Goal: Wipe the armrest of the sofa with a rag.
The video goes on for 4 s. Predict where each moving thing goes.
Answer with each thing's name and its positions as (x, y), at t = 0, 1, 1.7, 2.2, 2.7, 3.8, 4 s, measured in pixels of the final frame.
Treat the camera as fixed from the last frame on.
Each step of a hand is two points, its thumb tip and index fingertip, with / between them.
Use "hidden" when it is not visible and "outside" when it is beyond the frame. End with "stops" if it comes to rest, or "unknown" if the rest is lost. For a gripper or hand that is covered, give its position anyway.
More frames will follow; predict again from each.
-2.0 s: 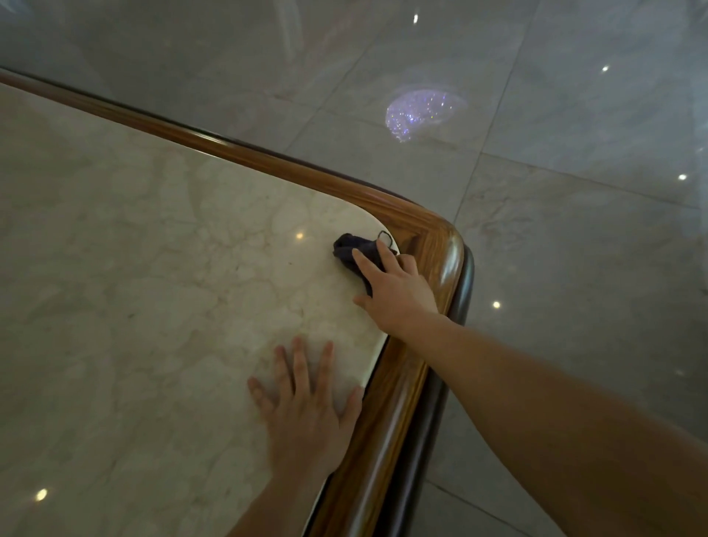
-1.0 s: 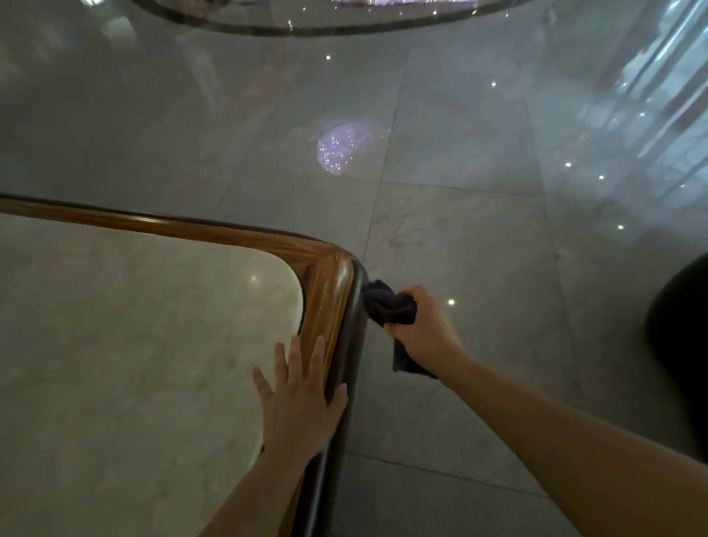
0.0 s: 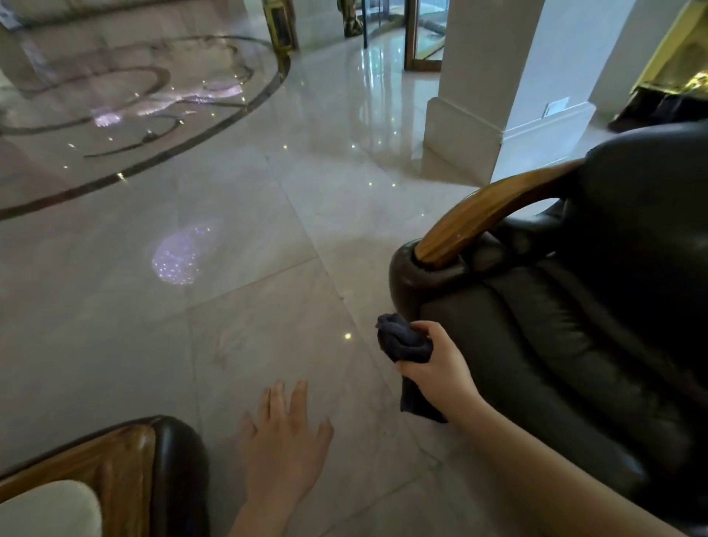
dark purple rag: (406, 347) (471, 187) (426, 230) (439, 221) (461, 206) (486, 185) (468, 205)
left hand: (327, 415)/(300, 377) (401, 221)/(394, 206) (412, 242)/(408, 232) (425, 234)/(424, 225) (443, 221)/(447, 207) (459, 213)/(460, 201) (457, 213)/(460, 201)
right hand: (395, 361)/(410, 323) (459, 201)/(475, 186) (423, 244)/(429, 232) (446, 231)/(448, 220) (461, 217)/(468, 208) (472, 200)/(480, 191) (461, 226)/(459, 214)

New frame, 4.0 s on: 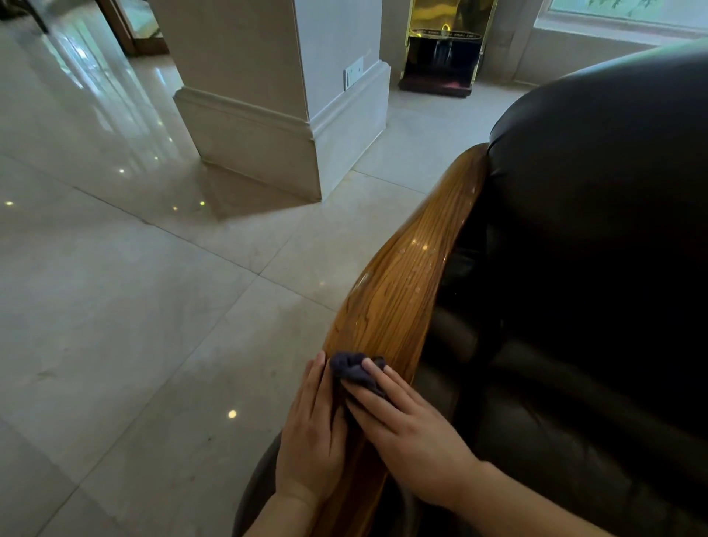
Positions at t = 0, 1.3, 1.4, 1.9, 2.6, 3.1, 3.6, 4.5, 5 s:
dark purple rag: (358, 371) (435, 291) (448, 257) (434, 234) (420, 226) (436, 198) (430, 209) (462, 157) (436, 171)
left hand: (343, 400)/(331, 357) (377, 318)/(364, 283) (380, 318)/(365, 281) (383, 319)/(365, 280) (380, 322)/(366, 282) (380, 320)/(367, 279) (416, 324)/(411, 284) (405, 336)/(413, 289) (406, 330)/(414, 287)
right hand: (370, 434)/(347, 398) (421, 307)/(427, 278) (439, 258)/(445, 239) (425, 248)/(432, 229) (409, 254)/(410, 232) (422, 222)/(425, 203) (419, 235)/(419, 211) (447, 172)/(456, 158) (426, 187)/(430, 187)

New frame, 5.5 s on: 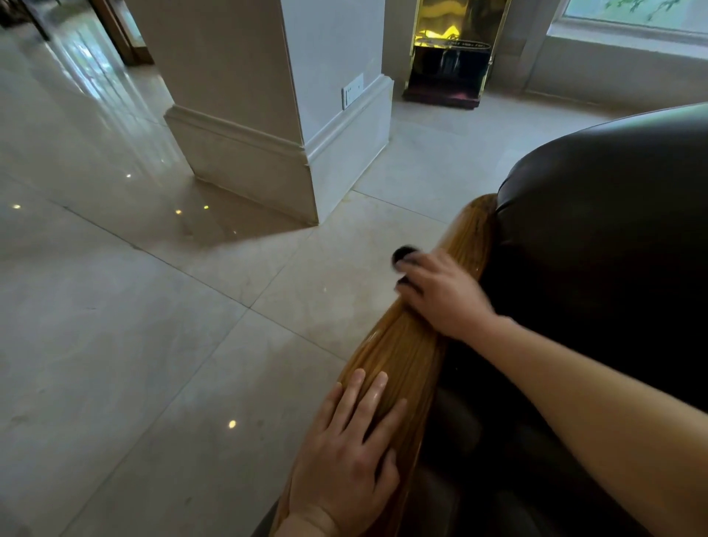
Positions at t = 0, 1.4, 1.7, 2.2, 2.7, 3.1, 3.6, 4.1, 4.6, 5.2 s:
dark purple rag: (406, 266) (333, 507) outside outside outside outside outside (298, 423) outside outside
left hand: (389, 455)/(403, 401) outside/(308, 499) outside/(303, 513) outside/(304, 525) outside/(298, 533) outside outside outside/(229, 504) outside/(194, 522) outside
right hand: (401, 287)/(404, 267) outside/(325, 509) outside outside outside outside outside (280, 466)/(294, 426) outside outside

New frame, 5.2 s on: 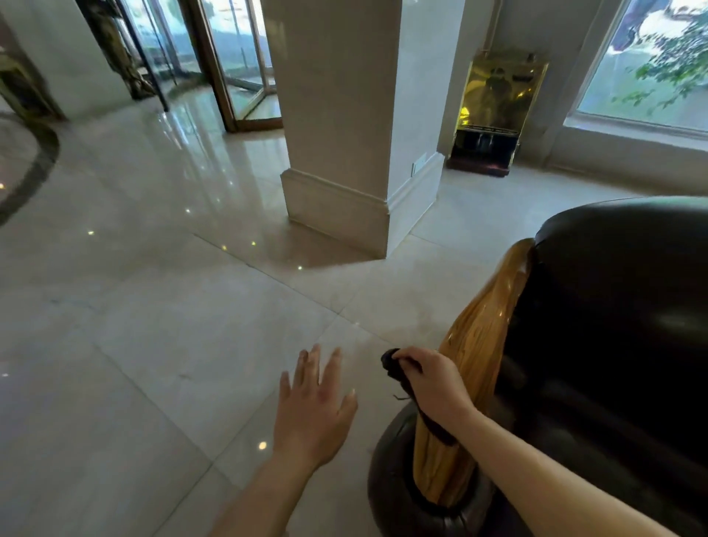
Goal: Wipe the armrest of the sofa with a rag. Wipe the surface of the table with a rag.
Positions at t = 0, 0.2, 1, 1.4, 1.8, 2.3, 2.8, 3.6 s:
dark purple rag: (407, 381) (376, 373) (308, 486) outside hidden hidden hidden hidden
left hand: (350, 386)/(333, 343) (305, 391)/(283, 342) outside outside unknown
right hand: (404, 358)/(393, 354) (372, 345)/(359, 341) (286, 446)/(263, 460) outside unknown

